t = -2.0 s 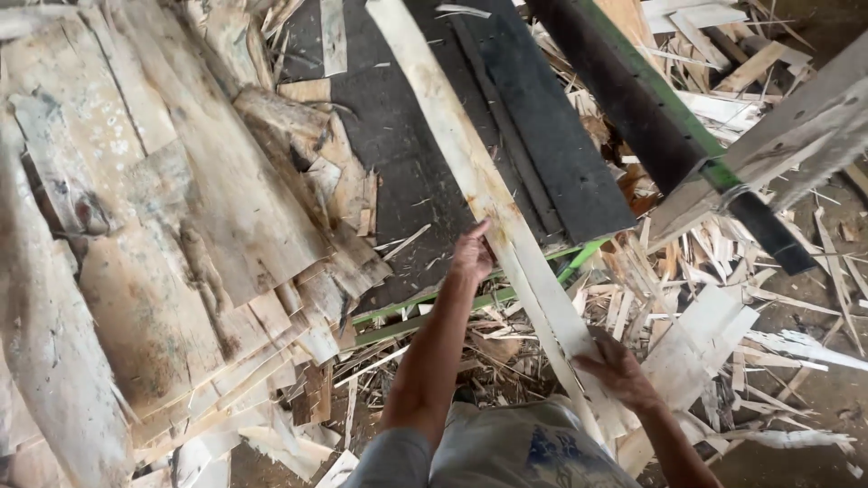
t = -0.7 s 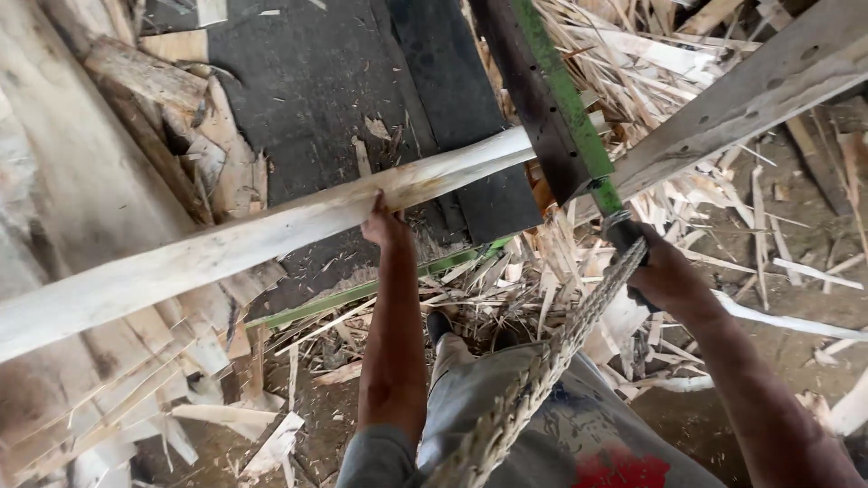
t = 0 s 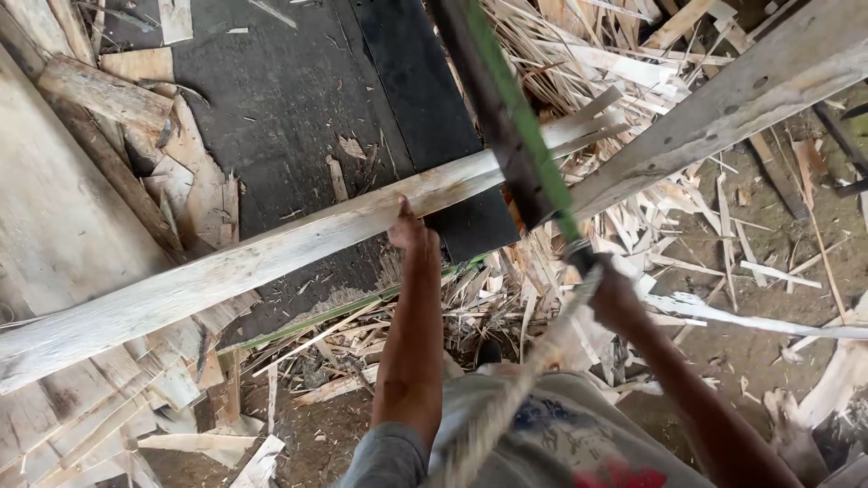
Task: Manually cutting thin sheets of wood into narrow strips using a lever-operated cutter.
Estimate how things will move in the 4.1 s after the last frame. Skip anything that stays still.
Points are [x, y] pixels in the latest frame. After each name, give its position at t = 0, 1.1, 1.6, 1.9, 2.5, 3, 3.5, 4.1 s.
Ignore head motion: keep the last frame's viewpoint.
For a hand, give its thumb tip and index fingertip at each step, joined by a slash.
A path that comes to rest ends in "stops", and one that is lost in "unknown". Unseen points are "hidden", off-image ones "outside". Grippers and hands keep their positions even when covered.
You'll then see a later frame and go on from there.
long pale veneer strip: [332, 228] [362, 140] [324, 257] [315, 247] [309, 250] [252, 268] [228, 220] [195, 270]
left hand: [397, 197]/[405, 211] [361, 229]/[356, 218] [348, 270]/[350, 268] [350, 280]/[355, 283] [316, 264]/[329, 265] [276, 258]/[276, 262] [271, 209]/[258, 212] [253, 267]/[251, 261]
right hand: [588, 277]/[585, 261] [599, 278]/[597, 260] [600, 278]/[603, 252] [590, 277]/[601, 242] [587, 280]/[585, 256] [586, 278]/[591, 257] [613, 287]/[610, 244] [611, 269]/[602, 262]

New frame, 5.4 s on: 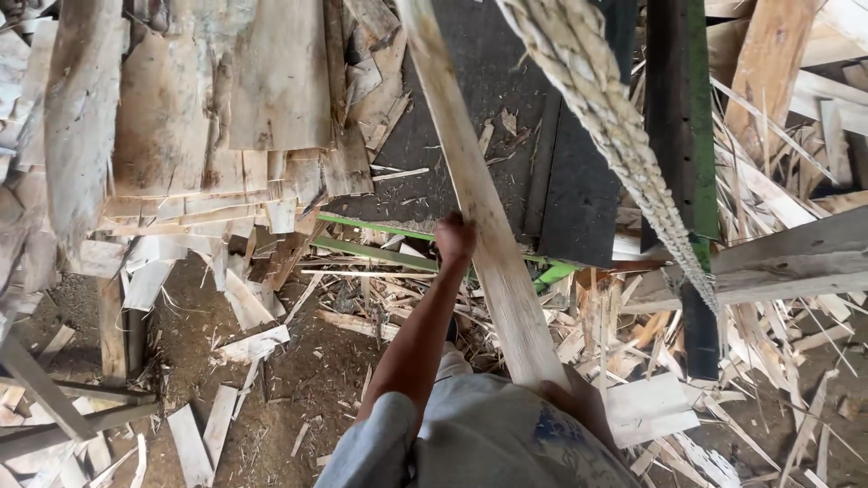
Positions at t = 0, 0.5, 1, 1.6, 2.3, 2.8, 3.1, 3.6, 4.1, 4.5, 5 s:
long pale veneer strip: [472, 183] [474, 200] [446, 136] [471, 182] [294, 219] outside stops
ragged brown-stained veneer sheet: [81, 102] [81, 102] [81, 102] [81, 102] [81, 102] [81, 102] [81, 102] [81, 102] [81, 102] [81, 102] [107, 75]
left hand: [474, 219]/[467, 222] [458, 188]/[446, 173] [466, 192]/[459, 184] [473, 215]/[471, 200] [324, 301]/[307, 277] [75, 361]/[97, 336] [158, 333]/[168, 325] [208, 283]/[211, 275] [251, 228]/[252, 221] [225, 214]/[211, 194] [133, 222]/[91, 227]
right hand: [546, 382]/[565, 363] [567, 392]/[567, 382] [559, 395]/[569, 366] [558, 374]/[566, 359] [436, 331]/[428, 306] [33, 323]/[33, 288] [281, 336]/[275, 321] [311, 293]/[309, 277] [333, 251]/[337, 228] [330, 203]/[322, 170] [336, 192]/[317, 163]

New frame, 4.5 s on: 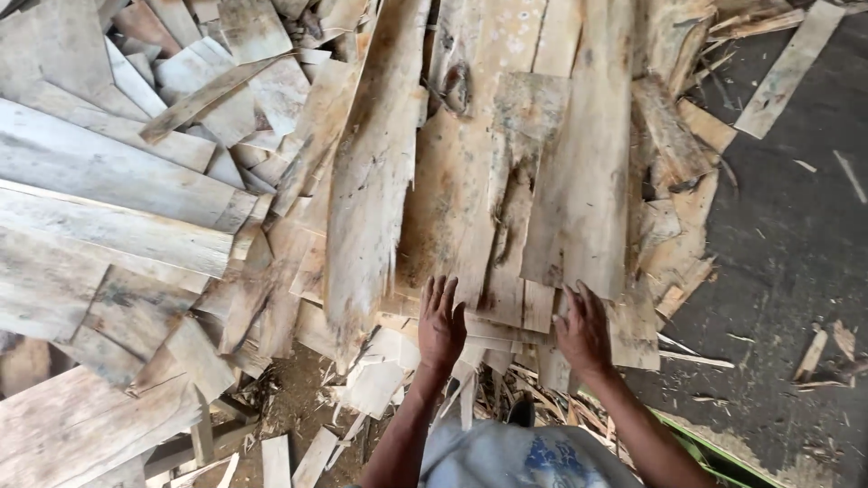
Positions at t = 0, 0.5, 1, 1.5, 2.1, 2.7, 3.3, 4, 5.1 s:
ragged brown-stained veneer sheet: [380, 149] [369, 121] [421, 184] [452, 129] [798, 270] outside outside outside outside
left hand: [460, 304]/[455, 279] [361, 280]/[317, 271] [447, 322]/[443, 289] [519, 341]/[517, 339] [652, 410]/[649, 387] [700, 430]/[704, 429] [650, 392]/[644, 375] [733, 480]/[733, 457] [735, 467]/[730, 461]
right hand: [557, 317]/[568, 285] [561, 304]/[555, 271] [511, 285]/[513, 260] [482, 312]/[513, 277] [701, 418]/[713, 401] [737, 458]/[742, 454] [779, 424]/[738, 398] outside/[792, 466] outside

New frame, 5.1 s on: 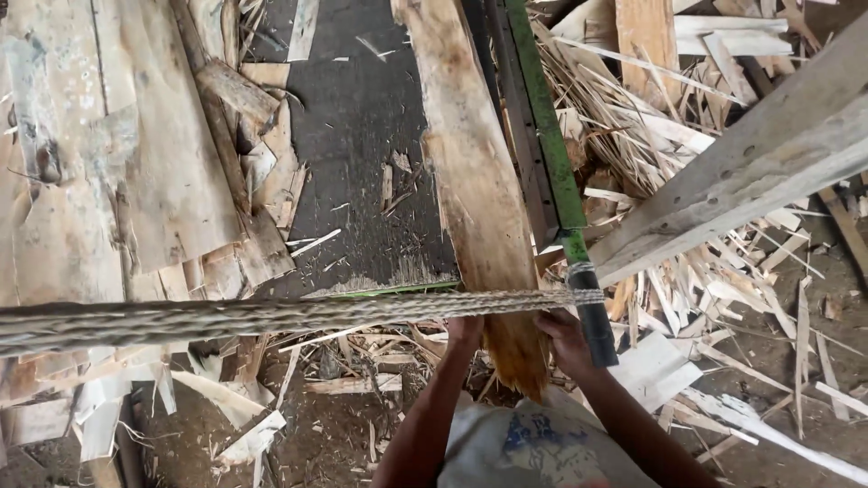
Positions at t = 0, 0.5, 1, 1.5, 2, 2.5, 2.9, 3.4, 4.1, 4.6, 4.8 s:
green cutter blade lever with black handle: [540, 136] [540, 136] [542, 147] [539, 154] [530, 159] [525, 163] [536, 146] [544, 165] [540, 168] [551, 149] [556, 143]
ragged brown-stained veneer sheet: [475, 183] [474, 173] [470, 165] [488, 184] [490, 179] [488, 181] [490, 184] [496, 193] [474, 168] [454, 151] [454, 137]
left hand: [481, 300]/[482, 297] [477, 291]/[476, 277] [472, 276]/[473, 263] [486, 312]/[485, 292] [494, 282]/[493, 267] [494, 261]/[491, 250] [490, 269]/[488, 263] [494, 278]/[490, 267] [476, 253]/[472, 248] [479, 309]/[455, 267] [453, 284]/[449, 257]
right hand: [539, 319]/[535, 314] [544, 329]/[536, 315] [609, 331]/[595, 301] [570, 353]/[589, 302] [562, 338]/[575, 297] [557, 338]/[571, 294] [579, 330]/[585, 287] [591, 344]/[599, 295] [579, 347]/[592, 313] [586, 340]/[601, 314] [587, 338]/[607, 312]

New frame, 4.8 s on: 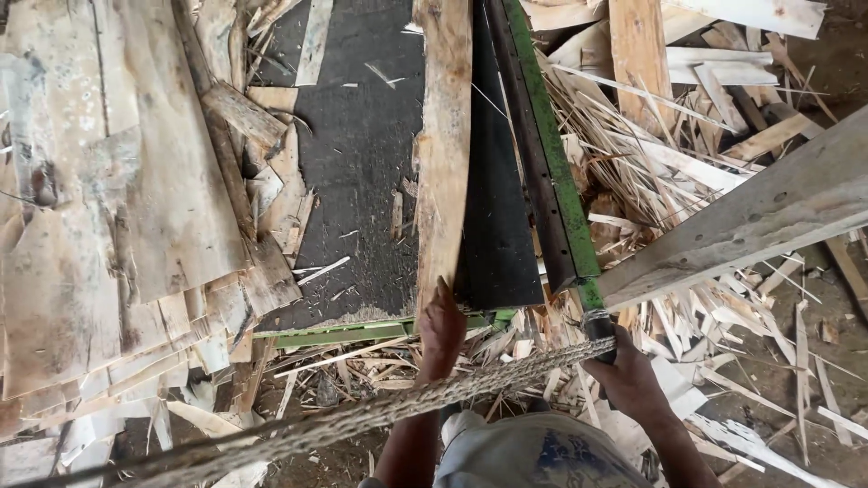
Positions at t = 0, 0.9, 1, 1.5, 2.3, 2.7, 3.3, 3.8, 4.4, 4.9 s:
green cutter blade lever with black handle: [545, 163] [525, 173] [505, 165] [469, 168] [470, 188] [474, 191] [490, 183] [532, 198] stops
ragged brown-stained veneer sheet: [443, 156] [473, 186] [471, 191] [470, 194] [472, 192] [475, 197] [464, 187] [457, 202] [466, 217] [452, 208]
left hand: [446, 303]/[441, 276] [479, 337]/[462, 306] [480, 343]/[463, 310] [477, 343]/[464, 311] [482, 322]/[467, 287] [487, 305]/[470, 273] [473, 297]/[461, 267] [459, 317]/[458, 299] [471, 329]/[472, 315] [467, 302]/[462, 289]
right hand: [583, 358]/[601, 330] [594, 358]/[604, 331] [601, 352]/[604, 324] [572, 355]/[578, 325] [557, 359]/[564, 332] [563, 352]/[574, 335] [565, 355]/[574, 329] [612, 331]/[570, 318] [523, 283]/[522, 291] [559, 357]/[563, 362]

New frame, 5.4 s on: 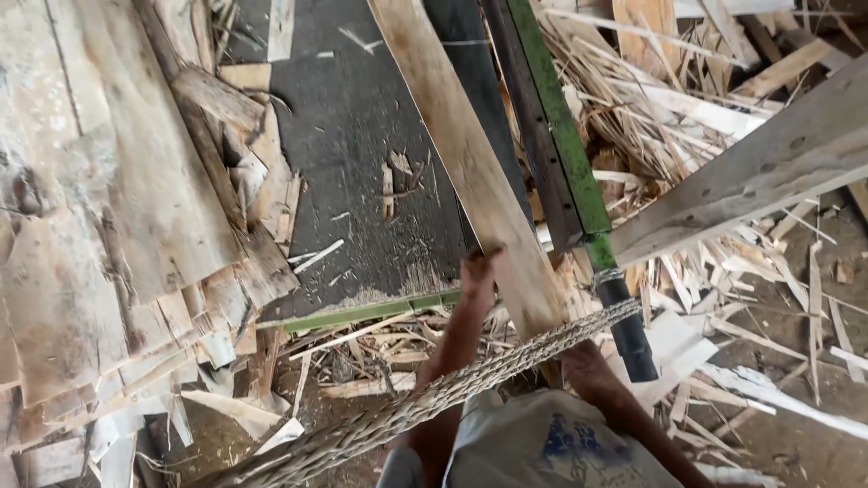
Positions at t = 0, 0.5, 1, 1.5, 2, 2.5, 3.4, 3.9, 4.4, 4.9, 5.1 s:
green cutter blade lever with black handle: [552, 136] [552, 136] [552, 136] [496, 187] [507, 180] [510, 163] [494, 174] [501, 172] [499, 170] [496, 165] [494, 155]
ragged brown-stained veneer sheet: [461, 149] [426, 160] [273, 243] [307, 246] [290, 251] [340, 181] [329, 292] [206, 273] [253, 263] [294, 214] [293, 216]
left hand: [500, 247]/[497, 241] [441, 184]/[442, 174] [338, 235]/[337, 235] [377, 232]/[378, 236] [373, 234]/[382, 236] [383, 268]/[382, 259] [325, 342]/[329, 329] [108, 388]/[116, 367] [187, 294]/[201, 277] [292, 228]/[275, 227] [295, 231]/[278, 229]
right hand: [550, 360]/[545, 356] [582, 349]/[577, 344] [646, 307]/[600, 290] [591, 335]/[599, 284] [551, 343]/[570, 318] [568, 345]/[580, 327] [580, 351]/[591, 331] [587, 349]/[591, 323] [577, 342]/[601, 314] [582, 345]/[594, 303] [612, 337]/[617, 295]

